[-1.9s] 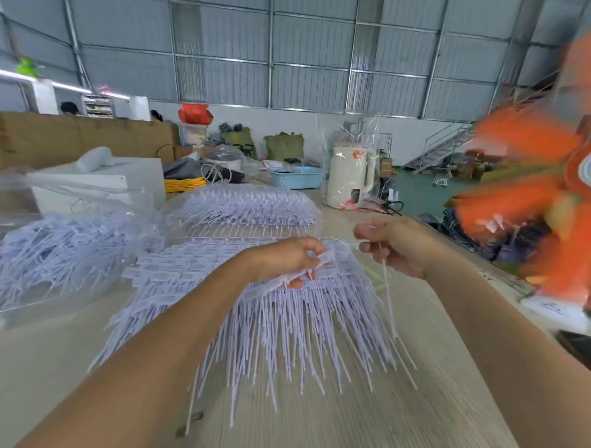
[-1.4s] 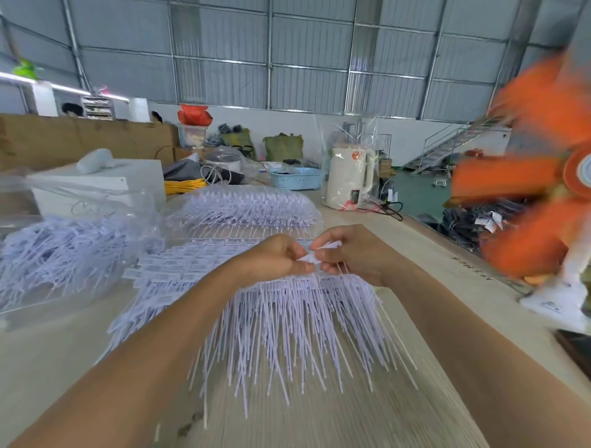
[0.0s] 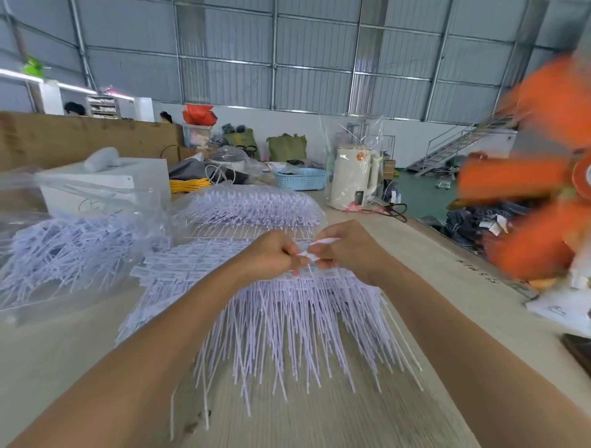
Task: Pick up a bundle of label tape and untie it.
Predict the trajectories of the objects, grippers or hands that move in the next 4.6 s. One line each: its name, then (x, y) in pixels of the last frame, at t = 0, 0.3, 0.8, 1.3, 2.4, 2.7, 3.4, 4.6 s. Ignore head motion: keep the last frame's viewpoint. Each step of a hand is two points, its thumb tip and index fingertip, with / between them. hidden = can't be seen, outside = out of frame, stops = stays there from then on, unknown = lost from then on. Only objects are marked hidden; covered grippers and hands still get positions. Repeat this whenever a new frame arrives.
white label tape strip with strings: (309, 254) (309, 252) (295, 261) (305, 263) (295, 248) (287, 258) (285, 260) (292, 247)
left hand: (309, 260)/(304, 266) (306, 255)/(300, 262) (295, 258)/(296, 264) (296, 273)/(303, 254) (291, 248)/(286, 260) (295, 250)/(286, 266) (281, 265)/(275, 282) (276, 274)/(283, 267)
right hand: (310, 249)/(312, 252) (314, 248)/(312, 247) (346, 236)/(343, 238) (300, 259)/(299, 262) (303, 246)/(300, 241) (336, 230)/(329, 228) (295, 250)/(291, 248) (294, 244)/(301, 245)

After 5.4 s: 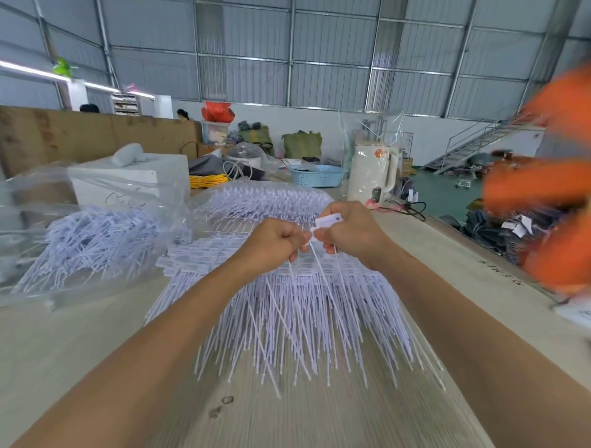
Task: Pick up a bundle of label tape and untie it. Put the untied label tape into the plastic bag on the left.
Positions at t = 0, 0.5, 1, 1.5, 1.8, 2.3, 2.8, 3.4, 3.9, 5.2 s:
white label tape strip with strings: (319, 229) (317, 231) (395, 168) (329, 214) (291, 228) (259, 225) (137, 229) (98, 218) hidden hidden
left hand: (309, 229)/(306, 251) (305, 234)/(300, 247) (305, 266)/(289, 280) (332, 231)/(335, 241) (299, 240)/(308, 247) (247, 244)/(251, 266) (111, 254)/(127, 269) (102, 232)/(102, 230) (118, 208)/(105, 206) (308, 248)/(309, 255)
right hand: (318, 233)/(321, 229) (308, 231)/(315, 226) (390, 142)/(393, 132) (312, 191)/(316, 183) (283, 200)/(267, 202) (254, 201)/(246, 198) (148, 234)/(152, 222) (171, 267)/(163, 262) (176, 259)/(170, 255) (312, 250)/(311, 257)

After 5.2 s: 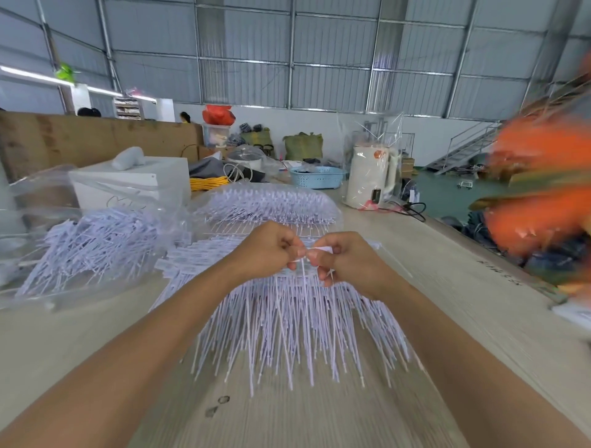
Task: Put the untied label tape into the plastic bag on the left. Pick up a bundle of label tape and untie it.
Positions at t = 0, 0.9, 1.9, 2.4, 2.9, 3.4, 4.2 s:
white label tape strip with strings: (312, 254) (313, 260) (284, 256) (297, 251) (297, 247) (365, 238) (290, 244)
left hand: (305, 250)/(306, 256) (305, 270)/(308, 241) (281, 250)/(284, 251) (288, 261)/(293, 236) (295, 237)/(293, 242) (275, 234)/(276, 241) (300, 225)/(305, 248)
right hand: (308, 252)/(308, 258) (297, 255)/(299, 255) (362, 238)/(358, 236) (300, 243)/(299, 251) (300, 243)/(298, 246) (356, 214)/(357, 216) (290, 215)/(287, 218)

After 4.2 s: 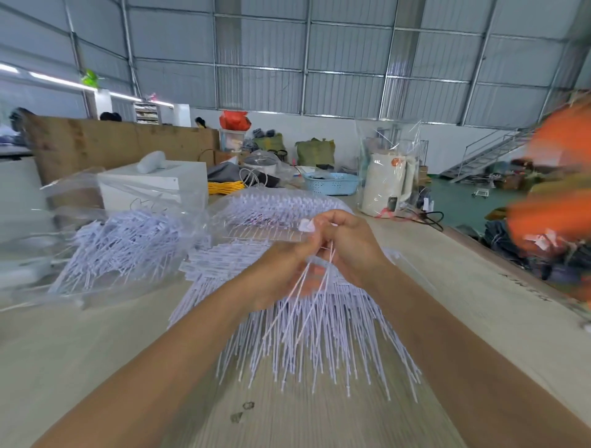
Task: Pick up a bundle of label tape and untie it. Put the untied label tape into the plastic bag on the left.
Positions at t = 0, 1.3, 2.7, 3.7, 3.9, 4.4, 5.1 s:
white label tape strip with strings: (314, 251) (159, 245) hidden hidden hidden hidden hidden
white label tape strip with strings: hidden hidden (303, 241) (307, 246) (312, 245) (304, 230) (299, 274)
left hand: (325, 233)/(328, 256) (134, 264)/(130, 284) (302, 261)/(308, 261) (303, 258)/(292, 268) (275, 227)/(264, 230) (244, 221)/(248, 220) (199, 283)/(202, 276)
right hand: (314, 222)/(311, 225) (163, 229)/(171, 216) (325, 268)/(316, 277) (387, 248)/(379, 246) (371, 250)/(375, 254) (385, 225)/(383, 215) (416, 293)/(410, 278)

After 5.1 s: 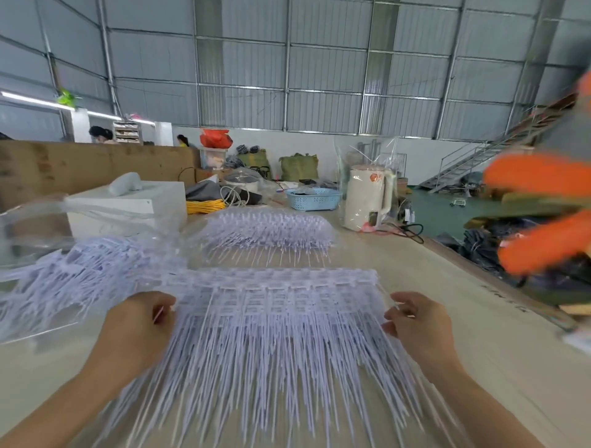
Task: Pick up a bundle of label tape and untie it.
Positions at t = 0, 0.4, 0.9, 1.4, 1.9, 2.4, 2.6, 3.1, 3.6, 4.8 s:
white label tape strip with strings: (277, 300) (277, 310) (338, 287) (358, 270) (356, 279) (350, 282) (342, 279) (338, 277) (338, 286) (304, 278)
left hand: (168, 316)/(171, 308) (187, 319)/(177, 311) (334, 291)/(326, 280) (353, 267)/(347, 275) (357, 267)/(352, 288) (347, 289)/(347, 262) (350, 287)/(336, 263) (337, 272)/(329, 287) (328, 294)/(328, 281) (303, 272)/(300, 288)
right hand: (398, 315)/(391, 299) (396, 327)/(391, 312) (355, 287)/(351, 273) (362, 272)/(366, 272) (360, 277)/(361, 281) (355, 274)/(355, 275) (343, 275)/(343, 276) (342, 274)/(341, 280) (341, 274)/(342, 280) (362, 255)/(359, 259)

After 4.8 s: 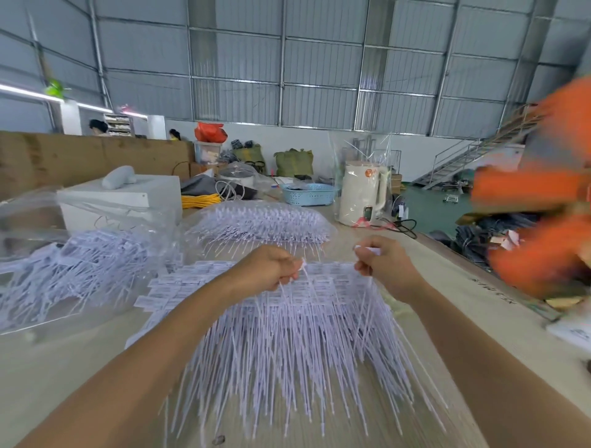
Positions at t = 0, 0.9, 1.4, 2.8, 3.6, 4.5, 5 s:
white label tape strip with strings: (301, 270) (310, 270) (310, 264) (309, 258) (357, 216) (314, 237) (291, 240)
left hand: (300, 263)/(297, 279) (308, 272)/(300, 279) (304, 265)/(299, 276) (300, 254)/(299, 269) (291, 280)/(293, 279) (313, 259)/(323, 274) (292, 251)/(300, 268)
right hand: (357, 247)/(355, 251) (313, 262)/(312, 265) (316, 262)/(311, 261) (303, 254)/(303, 251) (345, 192)/(343, 187) (316, 204)/(305, 213) (292, 221)/(280, 225)

